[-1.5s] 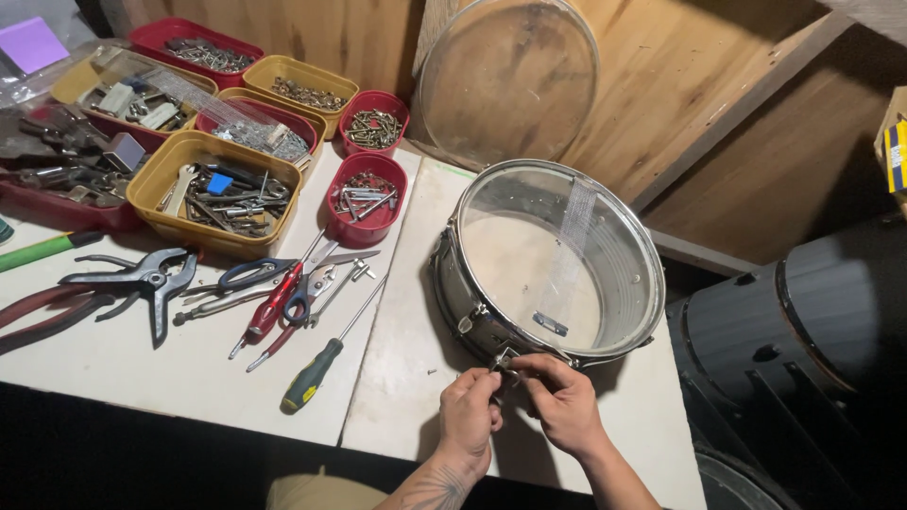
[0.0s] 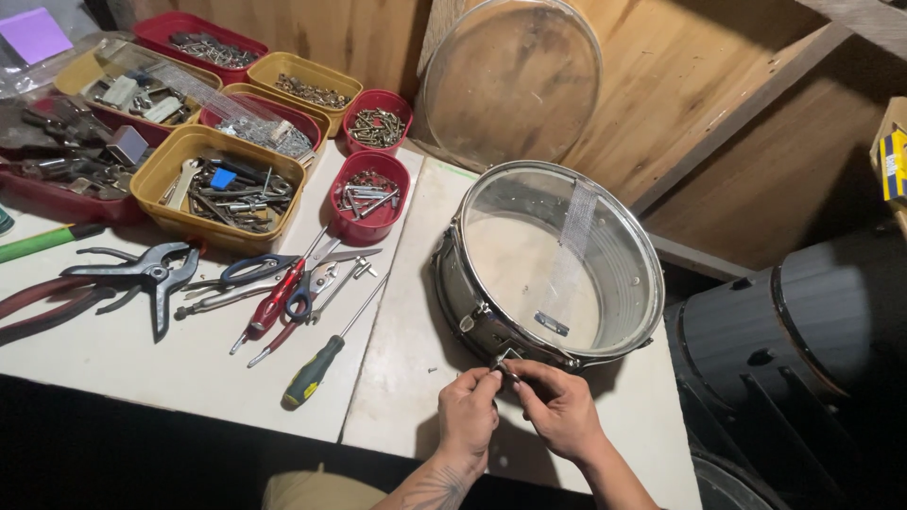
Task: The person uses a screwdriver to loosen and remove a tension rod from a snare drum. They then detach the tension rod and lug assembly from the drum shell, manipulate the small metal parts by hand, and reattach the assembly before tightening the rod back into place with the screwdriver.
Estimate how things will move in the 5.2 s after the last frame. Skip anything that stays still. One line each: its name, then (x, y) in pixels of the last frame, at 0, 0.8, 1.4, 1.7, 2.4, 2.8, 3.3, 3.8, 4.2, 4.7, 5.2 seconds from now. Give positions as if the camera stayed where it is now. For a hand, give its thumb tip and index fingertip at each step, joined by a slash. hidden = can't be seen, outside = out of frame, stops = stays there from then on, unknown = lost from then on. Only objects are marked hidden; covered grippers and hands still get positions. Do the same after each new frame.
chrome lug assembly: (506, 363) (506, 367) (506, 366) (503, 369) (512, 365) (514, 366) (517, 357) (524, 355) stops
small metal screw: hidden hidden (482, 382) (468, 387) hidden hidden (482, 373) hidden hidden hidden (521, 348)
left hand: (496, 373)/(503, 377) (493, 379)/(499, 383) (475, 387)/(482, 389) (463, 387)/(466, 395) (457, 401)/(459, 411) (458, 406)/(464, 403) (498, 393)/(505, 385) (522, 372)/(526, 363) (522, 364)/(525, 359) (523, 361)/(526, 357) (515, 364)/(521, 355)
right hand: (516, 385)/(506, 366) (514, 393)/(508, 378) (509, 394)/(504, 381) (501, 394)/(501, 382) (509, 389)/(514, 370) (508, 390)/(513, 368) (528, 371)/(521, 358) stops

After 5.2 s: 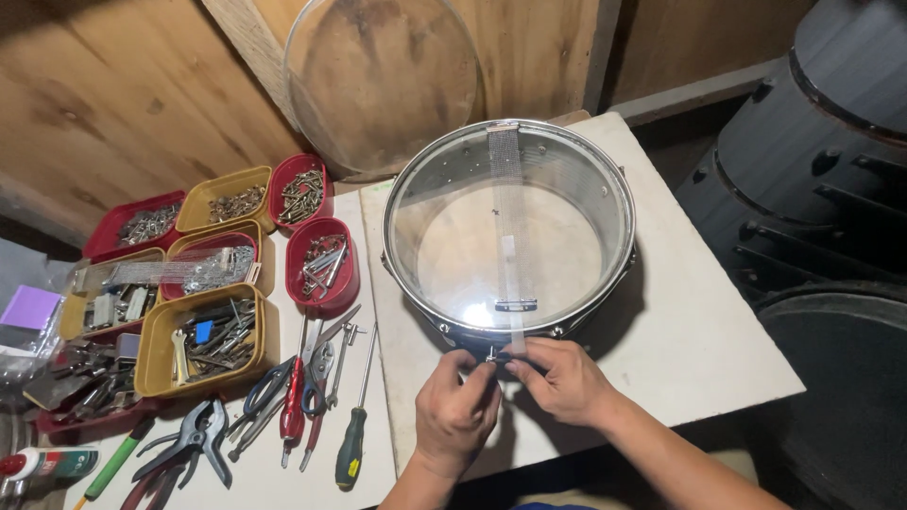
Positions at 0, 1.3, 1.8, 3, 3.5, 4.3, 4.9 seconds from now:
green and yellow screwdriver: (356, 421) (356, 421) (356, 421) (435, 467) (436, 468) (449, 472) (460, 476)
left hand: (492, 376)/(491, 367) (494, 366)/(492, 368) (482, 386)/(485, 373) (423, 507)/(423, 482) (425, 509)/(424, 481) outside/(433, 489) outside/(441, 490)

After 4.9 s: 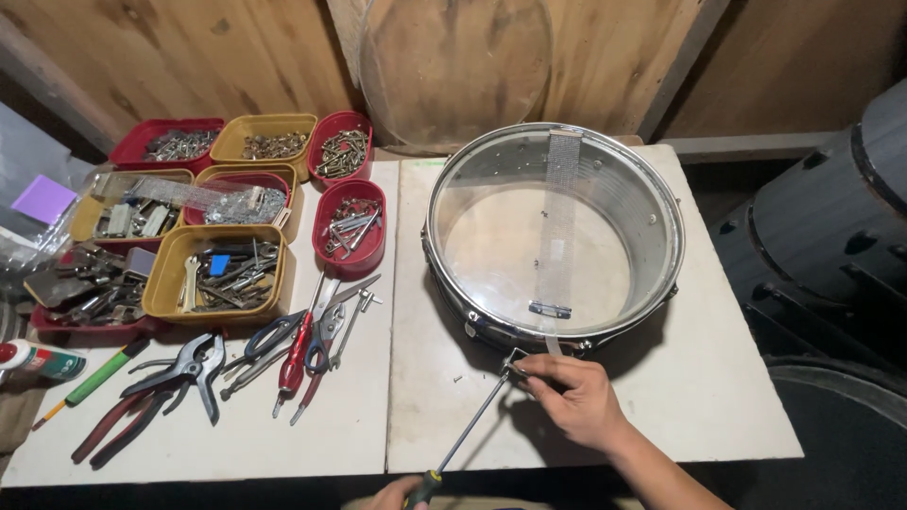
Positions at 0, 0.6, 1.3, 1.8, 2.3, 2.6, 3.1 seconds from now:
left hand: (430, 498)/(420, 474) (447, 497)/(433, 492) (441, 493)/(428, 488) (443, 492)/(424, 468) (436, 490)/(428, 465) (434, 482)/(428, 468) (439, 490)/(439, 471)

